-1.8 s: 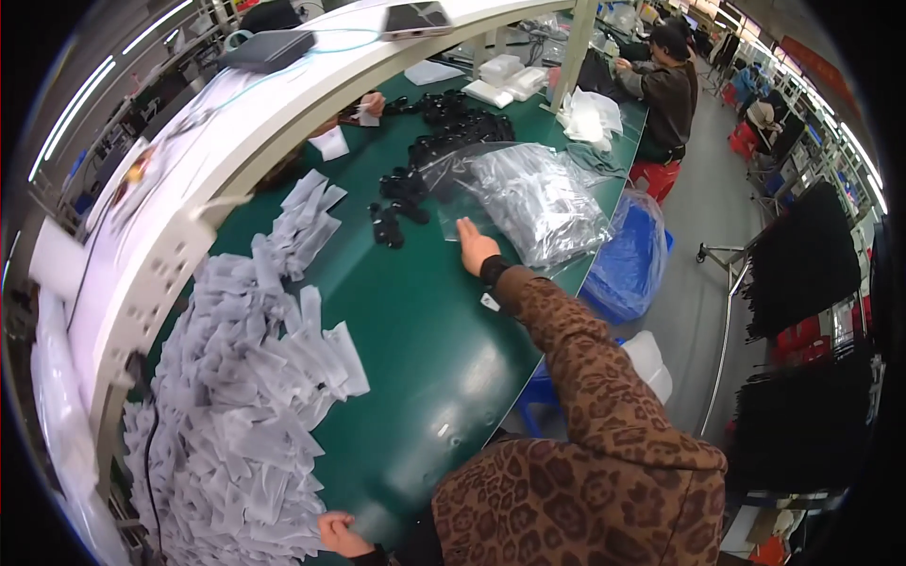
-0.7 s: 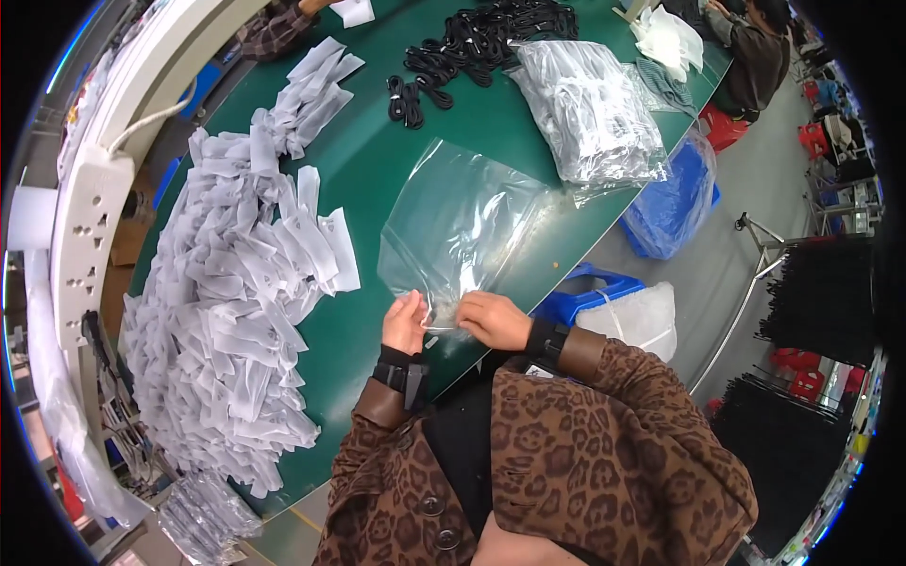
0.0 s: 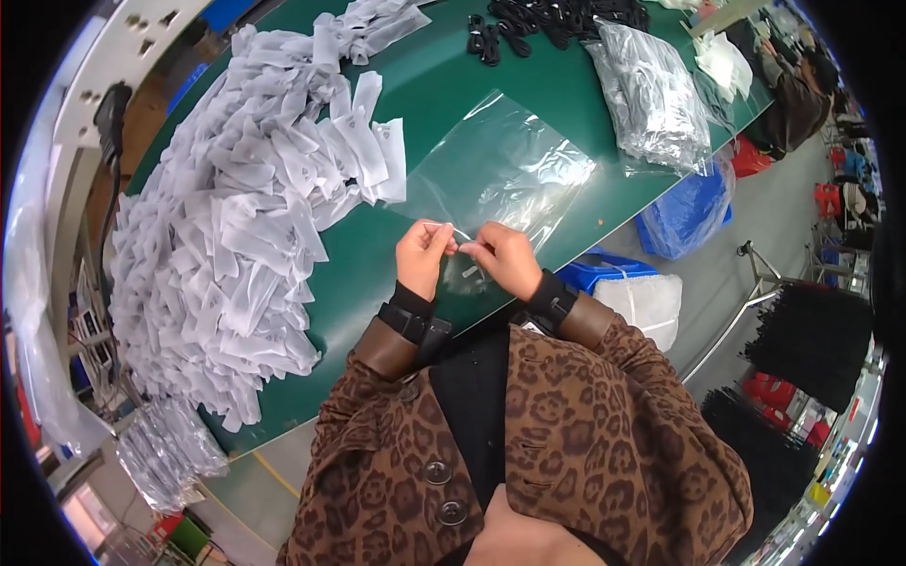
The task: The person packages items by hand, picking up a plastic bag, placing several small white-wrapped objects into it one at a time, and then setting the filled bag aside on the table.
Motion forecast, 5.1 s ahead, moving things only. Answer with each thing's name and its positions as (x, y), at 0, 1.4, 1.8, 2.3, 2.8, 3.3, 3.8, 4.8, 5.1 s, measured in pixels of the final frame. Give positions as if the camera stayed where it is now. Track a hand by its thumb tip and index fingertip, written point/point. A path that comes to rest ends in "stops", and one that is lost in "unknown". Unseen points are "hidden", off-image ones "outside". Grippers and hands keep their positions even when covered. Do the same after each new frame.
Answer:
clear plastic bag: (498, 184) (515, 154) (525, 149) (518, 157) (527, 162) (469, 200) (489, 180) (502, 197) (515, 225)
left hand: (446, 224)/(446, 235) (513, 214)/(493, 184) (523, 206)/(501, 174) (519, 213)/(502, 198) (495, 173)/(479, 147) (385, 216)/(375, 205) (514, 188)/(511, 183) (475, 192)/(469, 199) (503, 194)/(494, 202)
right hand: (469, 246)/(480, 247) (514, 179)/(503, 184) (522, 178)/(518, 185) (515, 195)/(505, 190) (512, 229)/(492, 215) (530, 156)/(533, 147) (534, 158)/(549, 168) (525, 170)/(529, 163) (516, 184)/(510, 178)

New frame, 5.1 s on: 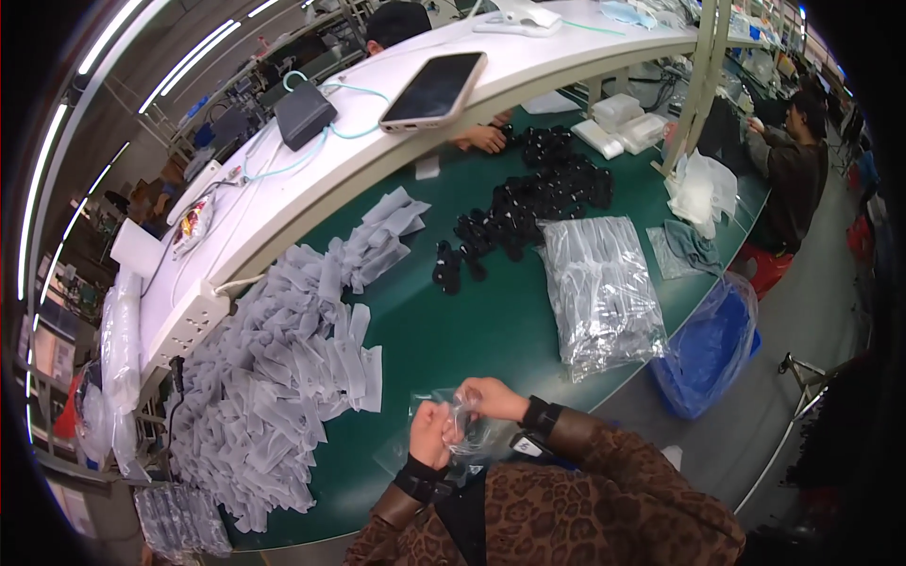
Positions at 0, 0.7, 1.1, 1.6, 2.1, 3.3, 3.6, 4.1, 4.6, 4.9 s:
clear plastic bag: (462, 432) (462, 405) (472, 368) (489, 358) stops
small white-wrapped packet: hidden hidden hidden hidden hidden (409, 464) (413, 451) (438, 473) stops
small white-wrapped packet: hidden hidden hidden hidden hidden (376, 421) (390, 418) (409, 424) (410, 444) (432, 457)
small white-wrapped packet: hidden (372, 376) (372, 376) (372, 376) (396, 374) (362, 406) stops
left hand: (438, 411)/(429, 418) (431, 397)/(434, 401) (430, 385)/(427, 382) (459, 379)/(444, 355) (404, 407)/(390, 383) (415, 474)/(403, 455) (413, 480)/(402, 469) (429, 486)/(422, 476) (417, 481)/(414, 468) (419, 481)/(420, 465)
right hand: (467, 396)/(464, 392) (482, 383)/(480, 374) (508, 352)/(512, 339) (548, 344)/(546, 322) (441, 409)/(423, 386) (403, 451)/(394, 448) (383, 406)/(371, 406) (424, 405)/(425, 409) (434, 445)/(432, 436) (432, 421)/(433, 412)

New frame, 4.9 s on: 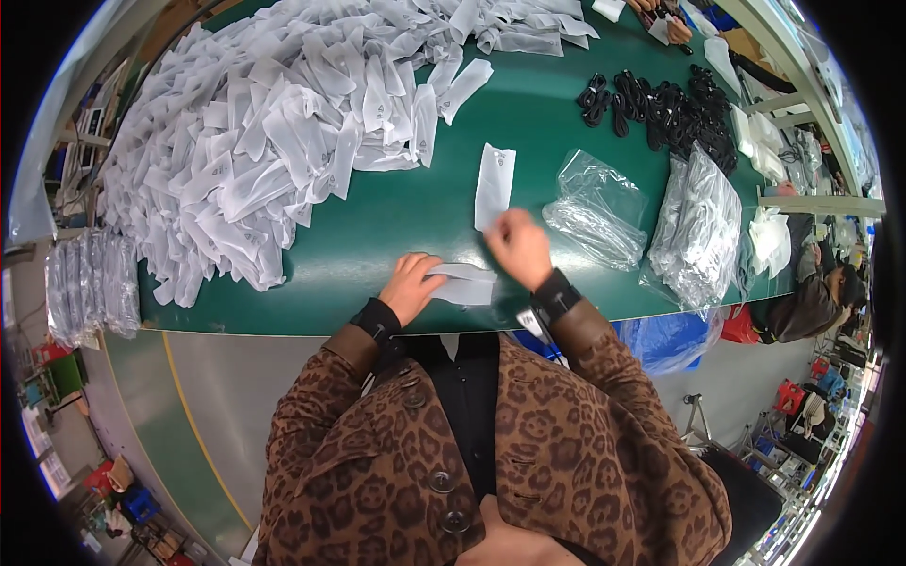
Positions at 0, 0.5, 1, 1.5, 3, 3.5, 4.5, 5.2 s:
small white-wrapped packet: (463, 293) (470, 292) (474, 299) (473, 289) (467, 295) (464, 293) (473, 291) (445, 264)
small white-wrapped packet: (494, 187) (456, 251) (472, 252) (470, 240) (485, 260) (487, 261) (485, 258) hidden
small white-wrapped packet: (425, 125) (425, 125) (432, 131) (442, 185) (478, 250) (478, 245) hidden hidden
small white-wrapped packet: (464, 89) (464, 89) (464, 89) (464, 89) (477, 234) (477, 226) (489, 222) hidden
left hand: (429, 295)/(445, 278) (436, 284)/(457, 257) (441, 300)/(457, 255) (444, 289)/(456, 246) (445, 285)/(463, 238) (443, 283)/(461, 235) (446, 284)/(466, 234) (433, 236)/(441, 215)
right hand: (495, 235)/(502, 226) (487, 260)/(486, 251) (444, 124)/(426, 116) (484, 188)/(484, 183) (495, 231)/(494, 218) (511, 249)/(514, 251) (462, 269)/(477, 214) (449, 279)/(444, 228)

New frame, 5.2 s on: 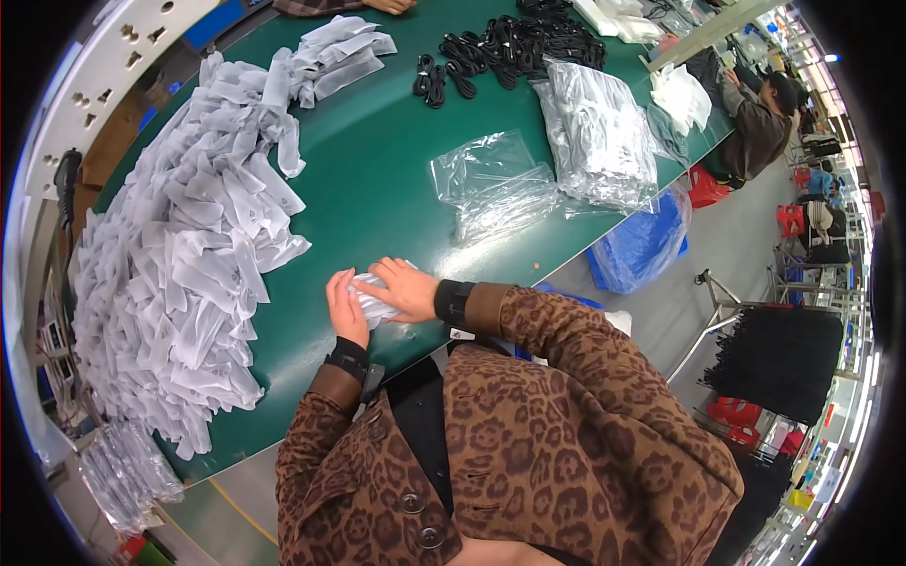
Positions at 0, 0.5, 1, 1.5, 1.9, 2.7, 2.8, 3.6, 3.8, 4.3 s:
clear plastic bag: (493, 188) (490, 191) (462, 177) (430, 183) (463, 178) stops
small white-wrapped packet: (378, 308) (513, 261) (475, 191) (448, 179) (458, 156) hidden hidden hidden hidden hidden
bunch of white-wrapped packets: (340, 58) (340, 58) (340, 58) (340, 58) (340, 58) (340, 58) (340, 58) (337, 113) (337, 127) (350, 217)
left hand: (355, 291)/(352, 270) (455, 233)/(455, 216) (476, 241)/(499, 221) (458, 255)/(470, 236) (495, 264)/(515, 246) (400, 262)/(389, 228) (389, 274)/(368, 238) unknown
right hand: (391, 318)/(358, 280) (523, 282)/(536, 231) (464, 214)/(472, 187) (435, 197)/(462, 164) (450, 184)/(479, 141) (552, 260)/(538, 247) (499, 173)/(490, 161) (332, 101)/(327, 80) (306, 133)/(304, 111) (329, 255)/(306, 231)

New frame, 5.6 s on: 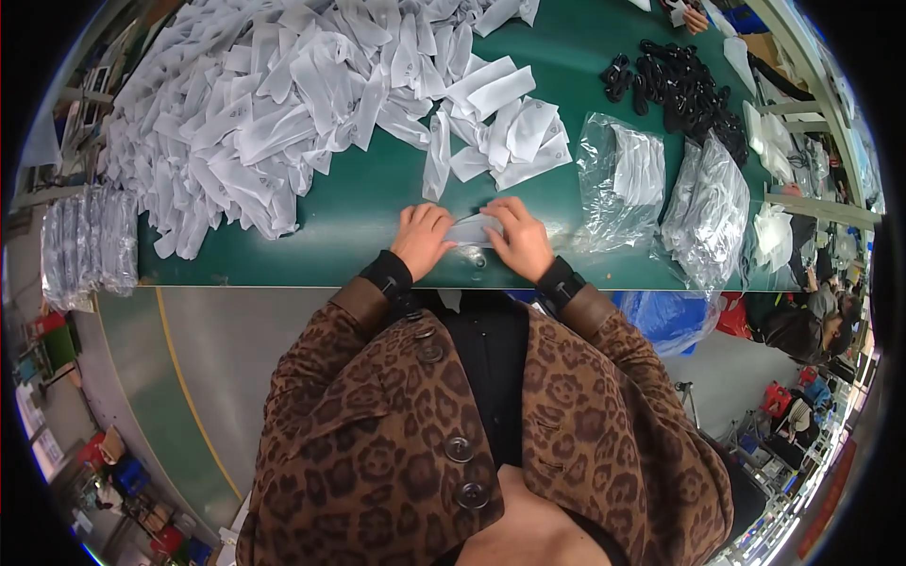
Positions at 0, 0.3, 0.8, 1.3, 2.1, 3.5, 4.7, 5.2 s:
clear plastic bag: (621, 181) (621, 181) (621, 181) (621, 181) (621, 181) (621, 181) (621, 181) (640, 181)
small white-wrapped packet: (470, 233) (465, 264) (466, 266) (466, 261) (484, 268) (488, 272) (596, 295) (590, 194)
small white-wrapped packet: (474, 225) (452, 224) (469, 252) (471, 246) (491, 254) (495, 260) hidden hidden
small white-wrapped packet: (437, 156) (437, 156) (437, 156) (455, 194) (501, 242) (506, 249) hidden hidden
small white-wrapped packet: (531, 129) (531, 129) (531, 129) (531, 129) (526, 128) (507, 238) hidden hidden
left hand: (450, 242)/(451, 223) (430, 272)/(438, 259) (438, 269)/(443, 253) (431, 257)/(447, 234) (449, 258)/(475, 235) (451, 263)/(479, 242) (563, 278)/(579, 241) (582, 228)/(581, 224)
right hand: (491, 229)/(487, 214) (486, 230)/(481, 212) (467, 218)/(469, 207) (481, 217)/(476, 205) (542, 137)/(541, 128) (524, 207)/(535, 195) (591, 324)/(617, 288) (585, 219)/(593, 187)

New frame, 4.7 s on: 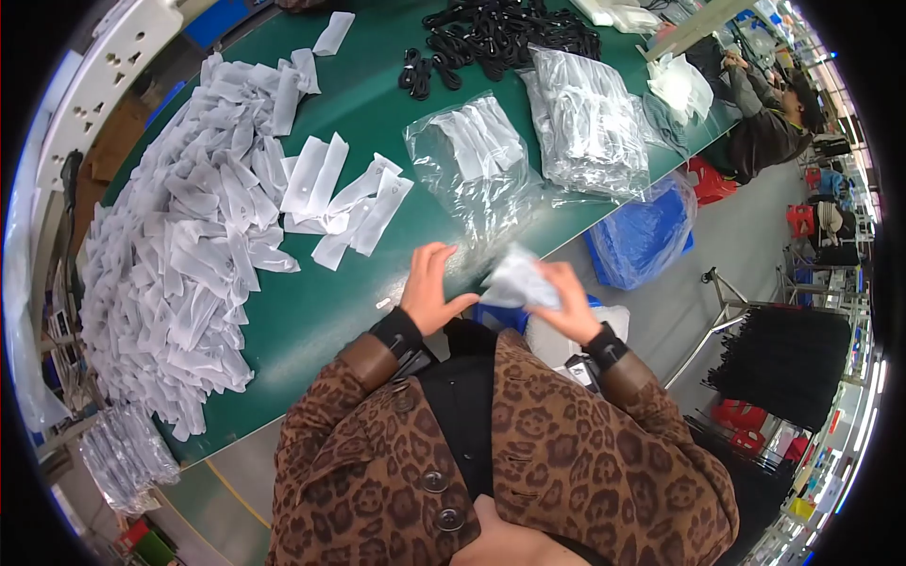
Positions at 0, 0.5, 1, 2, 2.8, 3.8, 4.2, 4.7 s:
small white-wrapped packet: (517, 282) (449, 199) (439, 165) hidden hidden hidden hidden hidden
small white-wrapped packet: hidden hidden hidden (317, 270) (386, 304) (404, 307) (408, 318) (410, 322)
small white-wrapped packet: hidden hidden hidden (343, 218) (360, 257) (399, 287) (402, 297) (406, 302)
small white-wrapped packet: (381, 214) (381, 214) (381, 214) (381, 214) (381, 214) (374, 202) (350, 262) (359, 284)
left hand: (469, 290)/(458, 250) (453, 237)/(447, 236) (454, 252)/(448, 249) (303, 278)/(300, 279) (366, 327)/(363, 310) (382, 325)/(379, 299) (390, 336)/(383, 306) (392, 340)/(385, 313)
right hand: (530, 309)/(532, 261) (455, 225)/(452, 189) (441, 213)/(452, 170) (349, 219)/(343, 206) (393, 231)/(389, 234) (384, 231)/(373, 223) (398, 248)/(379, 251) (396, 251)/(384, 259)

